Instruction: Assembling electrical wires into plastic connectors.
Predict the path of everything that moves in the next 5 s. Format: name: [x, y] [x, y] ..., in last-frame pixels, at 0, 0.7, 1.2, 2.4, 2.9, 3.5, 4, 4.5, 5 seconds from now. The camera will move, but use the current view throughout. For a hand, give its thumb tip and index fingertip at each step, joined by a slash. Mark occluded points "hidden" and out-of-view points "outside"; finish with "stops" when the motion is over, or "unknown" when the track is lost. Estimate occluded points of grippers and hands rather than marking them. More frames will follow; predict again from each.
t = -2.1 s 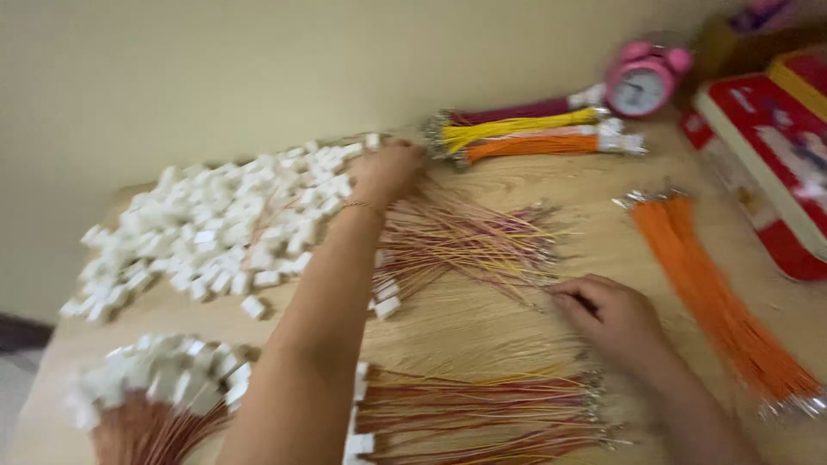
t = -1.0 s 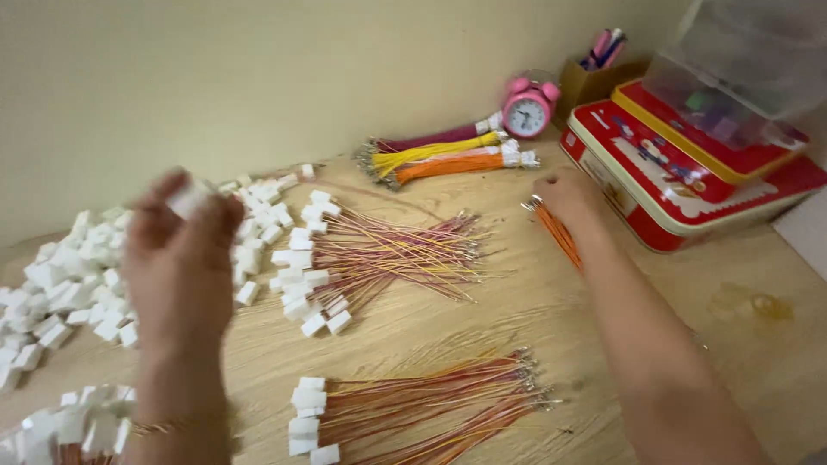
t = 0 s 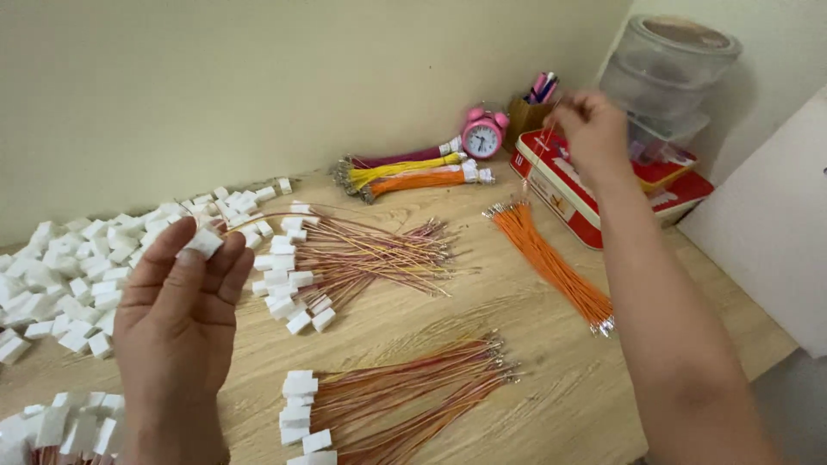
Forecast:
white connector with wires: [203, 243] [237, 246] hidden hidden hidden [292, 256] [301, 262] [305, 264] [313, 265]
orange wire with metal terminals: [535, 161] [491, 186] [413, 324] hidden [408, 328] [348, 264] stops
orange wire with metal terminals: hidden [533, 209] [408, 345] hidden [512, 286] stops
left hand: [186, 256]/[188, 226] [222, 261]/[221, 236] [329, 262]/[324, 254] [290, 261]/[296, 258] [314, 263]/[320, 252] [277, 257]/[294, 235] [288, 271]/[287, 231] [290, 268]/[293, 242] [298, 270]/[306, 245]
right hand: [560, 113]/[556, 102] [497, 129]/[489, 120] [339, 262]/[328, 258] [485, 256]/[484, 255] [351, 266]/[340, 262] [359, 273]/[347, 260] [348, 268]/[346, 270] [358, 262]/[359, 259] [360, 258]/[362, 261]

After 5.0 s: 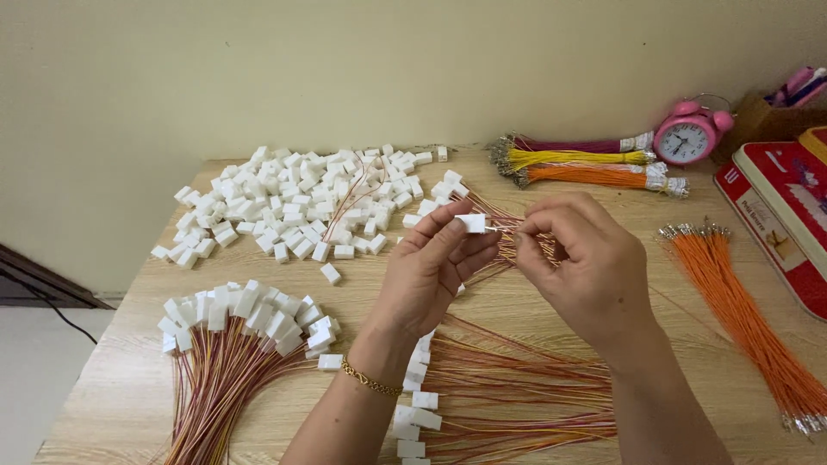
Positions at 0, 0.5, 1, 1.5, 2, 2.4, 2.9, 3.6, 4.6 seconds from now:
white connector with wires: [472, 223] [479, 228] [480, 235] [439, 243] [422, 317] [414, 331] [404, 348] stops
orange wire with metal terminals: [512, 231] [506, 239] [501, 244] [532, 248] [519, 336] hidden hidden hidden hidden
left hand: [455, 225]/[466, 203] [467, 230]/[473, 211] [471, 234]/[474, 217] [430, 250]/[440, 236] [421, 324]/[424, 306] [448, 310]/[437, 305] [419, 201]/[420, 197] [443, 183]/[449, 178] [462, 106]/[459, 65]
right hand: [523, 228]/[526, 232] [514, 236]/[515, 244] [501, 241]/[505, 247] [609, 251]/[595, 244] [540, 339]/[538, 333] [498, 337]/[489, 327] [526, 318]/[512, 314] [525, 318]/[513, 314] [656, 293]/[664, 311]

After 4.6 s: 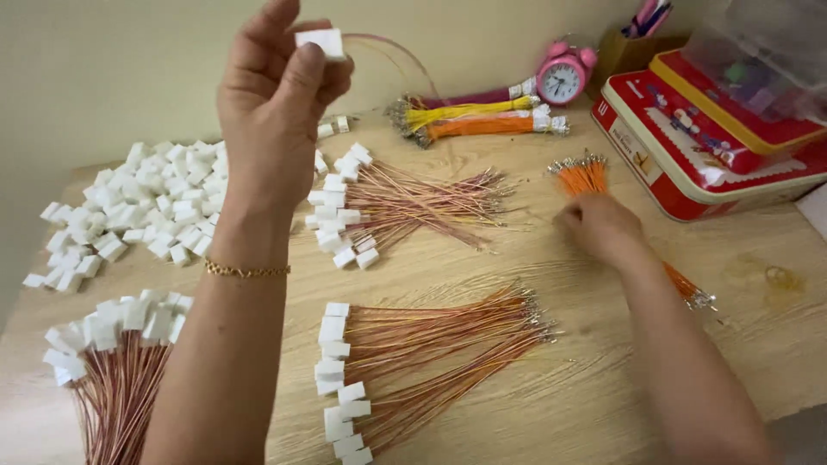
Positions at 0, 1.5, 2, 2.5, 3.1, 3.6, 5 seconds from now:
orange wire with metal terminals: hidden [391, 200] [393, 206] [390, 212] [406, 186] [455, 307] hidden
white connector with wires: [319, 45] [357, 194] [370, 203] [381, 208] [305, 199] [346, 315] [340, 304]
left hand: [311, 51]/[297, 7] [336, 196]/[348, 176] [350, 203]/[360, 185] [362, 207]/[368, 191] [290, 205]/[288, 184] [343, 317]/[353, 307] [359, 178]/[362, 155]
right hand: [558, 222]/[567, 238] [405, 210]/[400, 192] [406, 209]/[406, 201] [398, 206]/[399, 210] [478, 190]/[461, 181] [541, 295]/[533, 297] [611, 127]/[619, 147]

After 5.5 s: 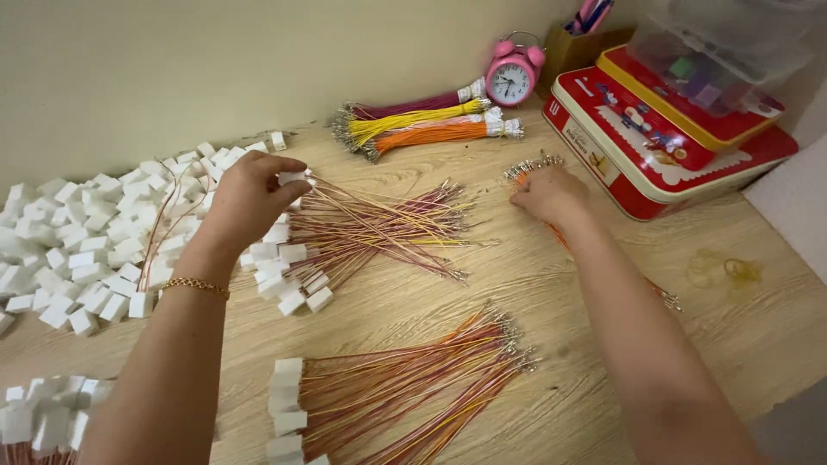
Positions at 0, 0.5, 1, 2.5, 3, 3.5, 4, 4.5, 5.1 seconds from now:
white connector with wires: [295, 178] [273, 165] [287, 171] [308, 235] [312, 236] [319, 236] [324, 242] [323, 247] [252, 239]
orange wire with metal terminals: hidden [655, 85] hidden [343, 239] [340, 243] [335, 246] [339, 249] [337, 255] [371, 231]
left hand: [305, 191]/[304, 171] [288, 173]/[288, 156] [280, 184]/[282, 149] [277, 238]/[287, 217] [285, 243]/[299, 219] [294, 246]/[300, 223] [293, 245]/[305, 222] [307, 249]/[311, 226] [232, 252]/[231, 222]
right hand: [515, 201]/[524, 206] [667, 84]/[657, 90] [554, 67]/[549, 70] [359, 237]/[352, 229] [357, 241]/[355, 238] [347, 243]/[347, 240] [354, 240]/[349, 240] [338, 253]/[343, 254] [399, 238]/[381, 226]

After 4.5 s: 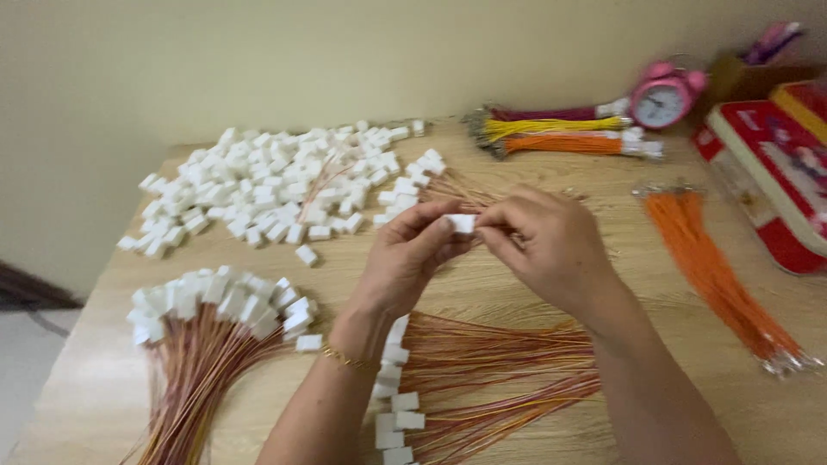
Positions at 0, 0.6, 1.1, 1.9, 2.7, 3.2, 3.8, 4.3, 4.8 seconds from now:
white connector with wires: [460, 223] [406, 203] [404, 299] [391, 316] [391, 316] [391, 316] [391, 316] hidden hidden
orange wire with metal terminals: [479, 230] [509, 218] [513, 317] hidden hidden hidden hidden hidden hidden
white connector with wires: hidden hidden hidden hidden [353, 189] [357, 214] [383, 204] [418, 203] [429, 201]
left hand: [446, 223]/[452, 205] [396, 208]/[398, 185] [398, 300]/[411, 287] [440, 179]/[442, 176] [371, 185]/[390, 169] [361, 213]/[369, 193] [389, 213]/[402, 186] [403, 211]/[417, 189] [399, 207]/[412, 185]
right hand: [481, 228]/[485, 230] [534, 229]/[518, 217] [605, 313]/[601, 321] [673, 260]/[672, 254] [690, 216]/[690, 213] [664, 214]/[670, 225] outside [665, 125]/[663, 125] [471, 217]/[466, 207]

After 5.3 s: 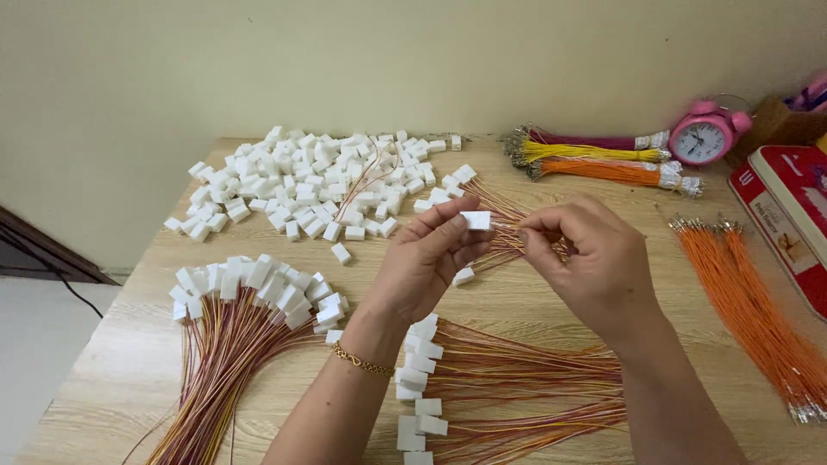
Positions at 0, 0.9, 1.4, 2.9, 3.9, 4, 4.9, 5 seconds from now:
white connector with wires: [476, 221] [486, 233] [431, 214] [423, 315] [423, 315] [423, 315] hidden hidden
orange wire with metal terminals: [516, 229] [506, 242] [534, 230] hidden hidden hidden hidden hidden
white connector with wires: hidden hidden hidden hidden [473, 159] [464, 170] [466, 211] [469, 214]
orange wire with metal terminals: hidden hidden hidden [662, 231] hidden hidden [506, 224] [503, 225]
left hand: [461, 221]/[475, 203] [473, 233]/[482, 214] [419, 215]/[429, 193] [458, 183]/[464, 180] [467, 164]/[468, 128] [460, 179]/[461, 147] [453, 215]/[460, 185] [457, 218]/[463, 189]
right hand: [530, 237]/[524, 227] [513, 241]/[514, 245] [577, 248]/[553, 240] [663, 227]/[665, 228] unknown

